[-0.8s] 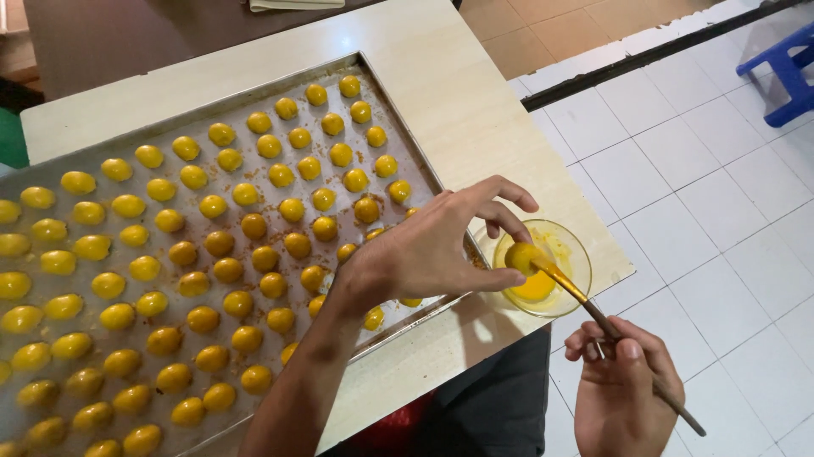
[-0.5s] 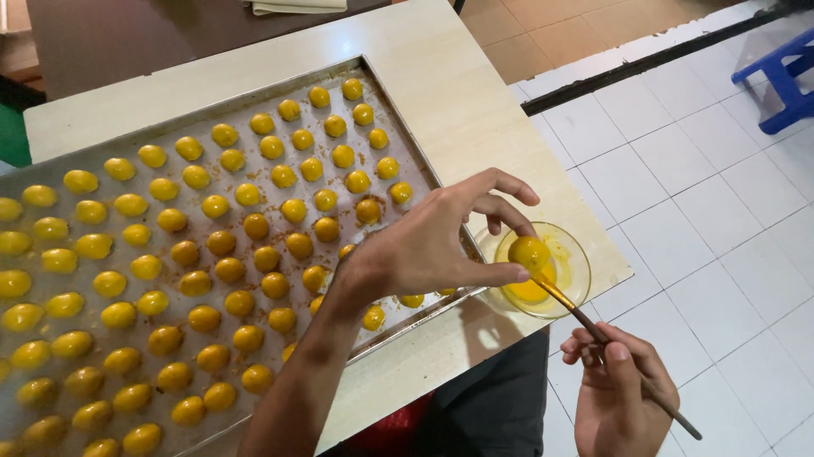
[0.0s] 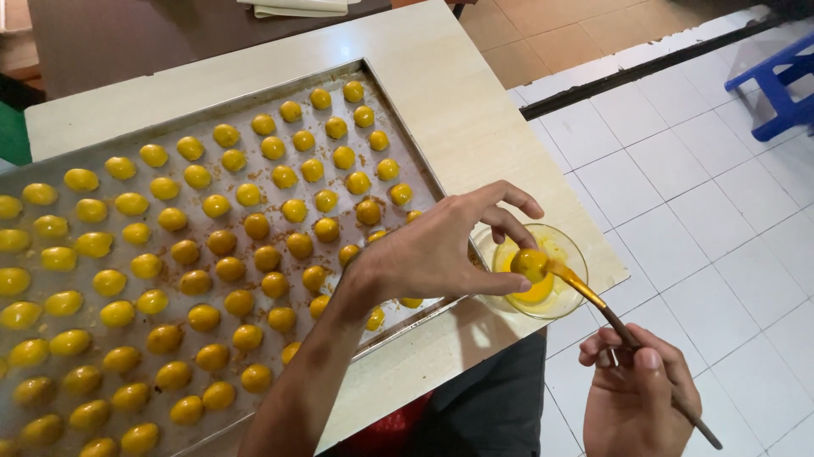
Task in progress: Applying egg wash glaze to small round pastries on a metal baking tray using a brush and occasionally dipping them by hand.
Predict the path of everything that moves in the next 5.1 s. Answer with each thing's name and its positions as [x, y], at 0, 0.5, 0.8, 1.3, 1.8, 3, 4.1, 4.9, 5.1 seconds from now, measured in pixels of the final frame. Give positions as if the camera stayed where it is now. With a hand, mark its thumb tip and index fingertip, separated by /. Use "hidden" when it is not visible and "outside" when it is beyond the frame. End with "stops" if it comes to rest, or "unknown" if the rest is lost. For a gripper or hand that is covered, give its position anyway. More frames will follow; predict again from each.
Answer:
wooden-handled pastry brush: [628, 339] [610, 349] [629, 347] [586, 342] [549, 354] [500, 381] [503, 384] [510, 382] [507, 392]
small round yellow pastry: [529, 265] [536, 259] [533, 266] [507, 256] [446, 281] [391, 352] [401, 356] [409, 366] [407, 365]
left hand: [524, 289]/[538, 224] [532, 285]/[542, 214] [527, 292]/[538, 226] [504, 278]/[510, 213] [452, 300]/[428, 250] [395, 374]/[369, 326] [404, 378]/[388, 338] stops
right hand: [643, 353]/[630, 332] [615, 350]/[601, 331] [641, 357]/[626, 336] [593, 346]/[580, 327] [539, 350]/[529, 327] [494, 373]/[488, 363] [502, 385]/[496, 368] [511, 382]/[506, 366] [506, 389]/[500, 378]

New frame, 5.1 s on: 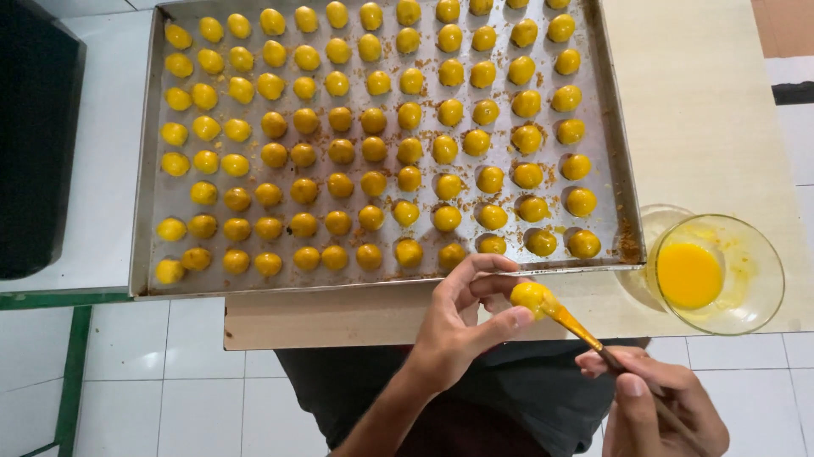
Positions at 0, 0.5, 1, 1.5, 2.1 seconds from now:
wooden-handled pastry brush: [626, 374] [635, 367] [635, 368] [693, 366] [783, 360]
small round yellow pastry: [530, 300] [530, 297] [529, 296] [524, 292] [547, 299]
left hand: [529, 317]/[516, 273] [529, 313]/[515, 272] [527, 312]/[511, 272] [523, 310]/[507, 271] [550, 317]/[527, 276]
right hand: [628, 371]/[622, 358] [639, 369]/[636, 347] [639, 377]/[638, 355] [691, 364]/[693, 348] [749, 326]/[748, 306]

